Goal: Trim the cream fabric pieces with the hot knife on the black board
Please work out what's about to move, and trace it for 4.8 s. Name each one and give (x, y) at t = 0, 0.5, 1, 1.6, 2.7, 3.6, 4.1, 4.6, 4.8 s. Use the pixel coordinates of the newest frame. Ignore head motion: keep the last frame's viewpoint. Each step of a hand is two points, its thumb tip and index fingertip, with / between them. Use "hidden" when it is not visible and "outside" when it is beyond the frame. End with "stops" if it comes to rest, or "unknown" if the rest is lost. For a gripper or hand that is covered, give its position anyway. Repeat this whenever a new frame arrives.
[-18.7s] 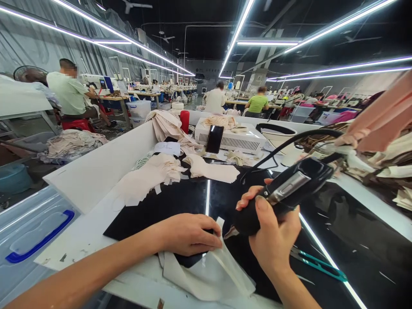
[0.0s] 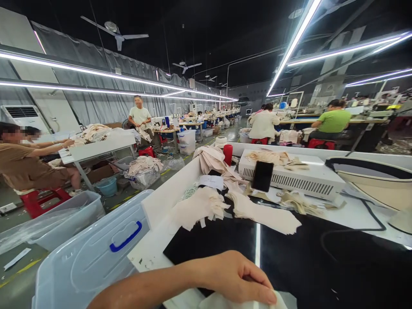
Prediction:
black electric hot knife: hidden outside outside outside (368, 260) (363, 259) (365, 259) (361, 259) (359, 259)
cream fabric piece: (248, 301) (250, 290) (257, 303) outside outside outside outside stops
left hand: (276, 303)/(273, 308) outside outside outside outside outside outside outside outside

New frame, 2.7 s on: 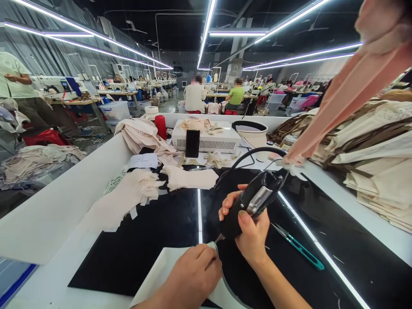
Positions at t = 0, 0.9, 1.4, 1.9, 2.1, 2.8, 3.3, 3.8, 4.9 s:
black electric hot knife: (250, 204) (247, 204) (248, 205) (247, 206) (245, 206) (244, 209) stops
right hand: (237, 209)/(240, 189) (233, 212)/(237, 194) (234, 211)/(239, 192) (232, 211)/(237, 195) (231, 210)/(236, 195) (229, 215)/(234, 197) stops

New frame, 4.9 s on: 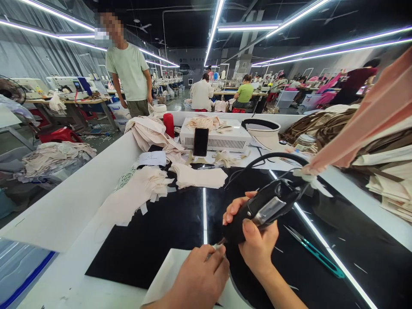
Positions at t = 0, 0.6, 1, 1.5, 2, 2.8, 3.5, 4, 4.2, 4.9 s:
black electric hot knife: (260, 211) (260, 211) (259, 211) (306, 222) (344, 271) (330, 270) (320, 256) (328, 270) (326, 269) (334, 274)
cream fabric piece: (192, 275) (192, 274) (191, 274) (196, 260) (187, 257) (185, 259) (185, 258) (184, 257) (185, 257) (186, 261)
left hand: (220, 265)/(222, 269) (220, 267)/(222, 262) (219, 265)/(221, 259) (201, 244)/(210, 237) (242, 283)/(243, 282) (240, 285)/(234, 289) (235, 279)/(231, 288) (234, 279)/(231, 289) (235, 279)/(232, 288) (223, 283)/(221, 290)
right hand: (243, 216)/(246, 197) (243, 214)/(247, 197) (243, 216)/(247, 198) (279, 226)/(280, 205) (305, 276)/(303, 239) (294, 274)/(295, 241) (289, 255)/(291, 229) (300, 269)/(297, 236) (292, 269)/(291, 238) (293, 274)/(296, 243)

